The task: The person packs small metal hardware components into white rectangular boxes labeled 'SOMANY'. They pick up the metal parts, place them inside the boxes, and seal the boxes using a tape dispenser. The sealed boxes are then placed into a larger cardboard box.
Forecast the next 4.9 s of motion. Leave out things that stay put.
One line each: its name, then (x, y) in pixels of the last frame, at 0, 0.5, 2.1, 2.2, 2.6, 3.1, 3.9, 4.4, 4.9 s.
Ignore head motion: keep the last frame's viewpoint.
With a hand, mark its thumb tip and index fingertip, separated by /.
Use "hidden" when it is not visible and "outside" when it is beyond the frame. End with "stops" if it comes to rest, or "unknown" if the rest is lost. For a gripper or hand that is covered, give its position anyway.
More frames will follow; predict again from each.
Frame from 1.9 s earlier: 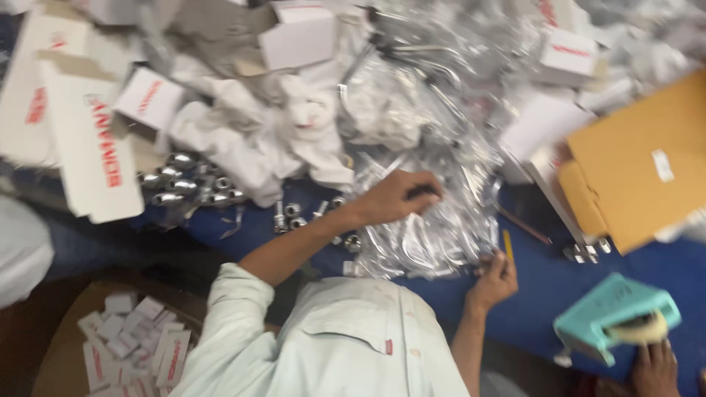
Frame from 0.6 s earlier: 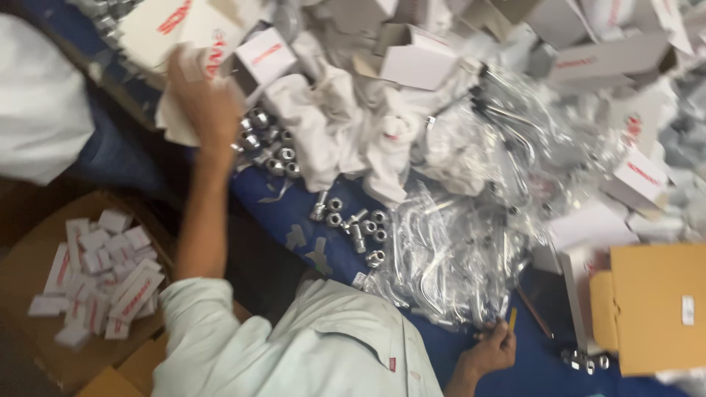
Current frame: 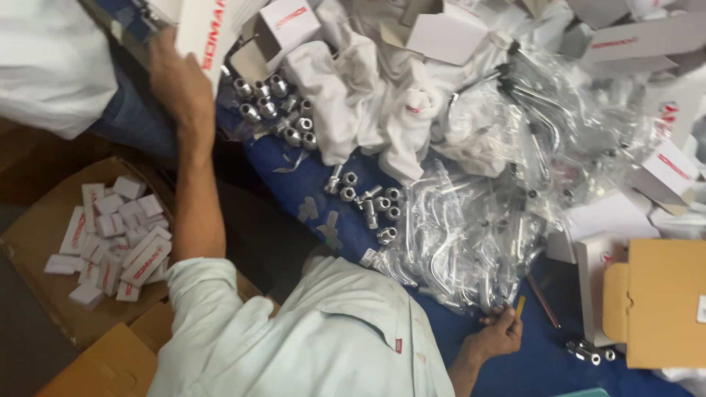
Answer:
white SOMANY box: (212, 28) (249, 25) (414, 278) (418, 273) (397, 207) (534, 290) (519, 362) outside (529, 378)
thin yellow blade: (520, 309) (518, 301) hidden hidden (511, 280) stops
left hand: (189, 55)/(175, 30) (243, 57)/(225, 40) (402, 220)/(415, 212) (401, 210)/(397, 177) (396, 187)/(449, 191) (422, 251)/(450, 219) (426, 296)/(457, 285) (457, 346)/(464, 335) (455, 308)/(465, 310)

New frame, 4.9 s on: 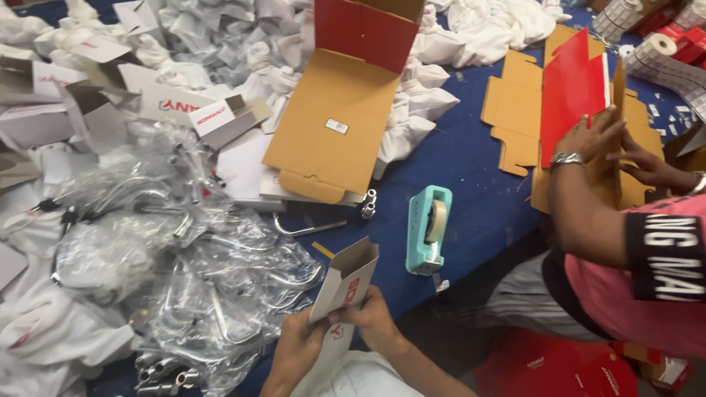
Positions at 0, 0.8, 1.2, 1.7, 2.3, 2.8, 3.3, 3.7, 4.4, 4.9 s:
white SOMANY box: (340, 309) (339, 283) (318, 268) (310, 280) (305, 284) (309, 292) (319, 290) (339, 268) (343, 257) (344, 263)
left hand: (328, 322)/(335, 310) (333, 317)/(332, 306) (321, 282)/(314, 260) (313, 317)/(315, 290) (305, 310)/(308, 293) (309, 299)/(311, 290) (319, 308)/(316, 296) (333, 304)/(330, 293) (333, 288)/(325, 281) (342, 294)/(342, 284)
right hand: (333, 317)/(332, 298) (360, 263)/(354, 259) (356, 281)/(348, 265) (347, 291)/(339, 288) (326, 301)/(318, 288) (329, 302)/(324, 289) (338, 305)/(338, 287) (436, 249)/(429, 251) (437, 276)/(426, 280) (358, 283)/(350, 300)

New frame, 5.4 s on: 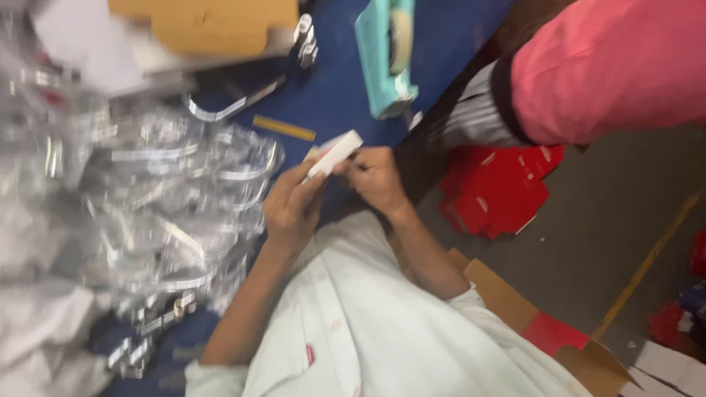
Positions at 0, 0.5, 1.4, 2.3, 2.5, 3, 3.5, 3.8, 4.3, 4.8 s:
white SOMANY box: (333, 156) (334, 171) (188, 267) (250, 184) stops
bent chrome pipe in plastic bag: hidden hidden hidden (16, 175) (182, 202) (267, 147) (312, 193) (328, 195) (313, 199) (316, 187)
left hand: (324, 176)/(321, 170) (325, 217)/(319, 191) (295, 245)/(219, 212) outside (222, 243)/(208, 235) (248, 206)/(237, 173) (319, 215)/(317, 200) (322, 254)/(322, 227) (329, 216)/(310, 205) (329, 209)/(324, 199)
right hand: (336, 160)/(338, 170) (393, 160)/(353, 180) (309, 228)/(273, 172) (346, 152)/(356, 119) (313, 179)/(275, 166) (272, 90)/(267, 83) (324, 104)/(331, 133) (352, 73)/(360, 111) (290, 140)/(285, 132) (362, 105)/(355, 139)

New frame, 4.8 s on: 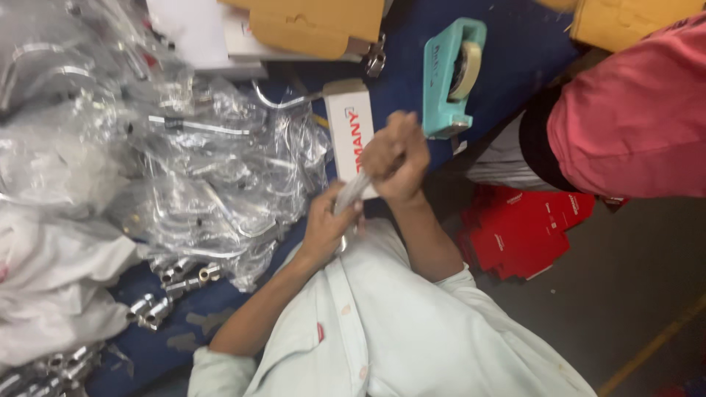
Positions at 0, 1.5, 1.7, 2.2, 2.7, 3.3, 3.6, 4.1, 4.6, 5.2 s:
white SOMANY box: (352, 135) (365, 185) (375, 180) (383, 182) (385, 156) (361, 150) (351, 144) (343, 136) (343, 143) (360, 150)
bent chrome pipe in plastic bag: (355, 187) (414, 163) (408, 171) (385, 172) (377, 163) hidden hidden hidden hidden hidden
small chrome fitting: (375, 65) (375, 65) (375, 65) (375, 65) (375, 65) (375, 65) (372, 63) (356, 129) (341, 139) (356, 152)
left hand: (362, 212)/(358, 202) (369, 194)/(356, 157) (382, 197)/(372, 159) (385, 201)/(376, 173) (371, 179)/(371, 151) (336, 174)/(354, 150) (339, 165)/(342, 149) (337, 163)/(341, 153) (330, 176)/(343, 163) (349, 165)/(332, 146)
right hand: (414, 118)/(402, 148) (525, 100)/(499, 118) (501, 114)/(474, 131) (408, 152)/(391, 155) (384, 163)/(388, 154) (368, 81)/(390, 53) (367, 69)/(379, 55) (369, 138)/(370, 115) (347, 156)/(348, 142) (382, 141)/(374, 127)

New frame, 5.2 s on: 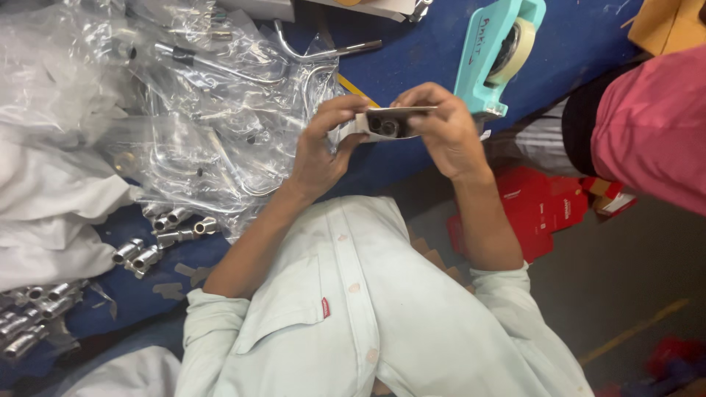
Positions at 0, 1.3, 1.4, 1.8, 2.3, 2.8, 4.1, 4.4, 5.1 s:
white SOMANY box: (388, 124) (372, 114) (376, 125) (390, 141) (388, 130) (399, 117) (393, 97) (393, 98) (409, 110)
left hand: (372, 137)/(359, 114) (370, 136)/(366, 110) (379, 138)/(372, 111) (387, 131)/(393, 117) (391, 119)/(392, 102) (382, 122)/(400, 108) (371, 112)/(369, 102) (379, 114)/(371, 104) (395, 126)/(416, 91)
right hand: (414, 117)/(407, 99) (388, 111)/(383, 96) (390, 122)/(388, 107) (424, 100)/(418, 91) (411, 109)/(410, 99) (411, 124)/(416, 111) (454, 133)/(433, 139) (409, 112)/(434, 73) (403, 114)/(407, 104)

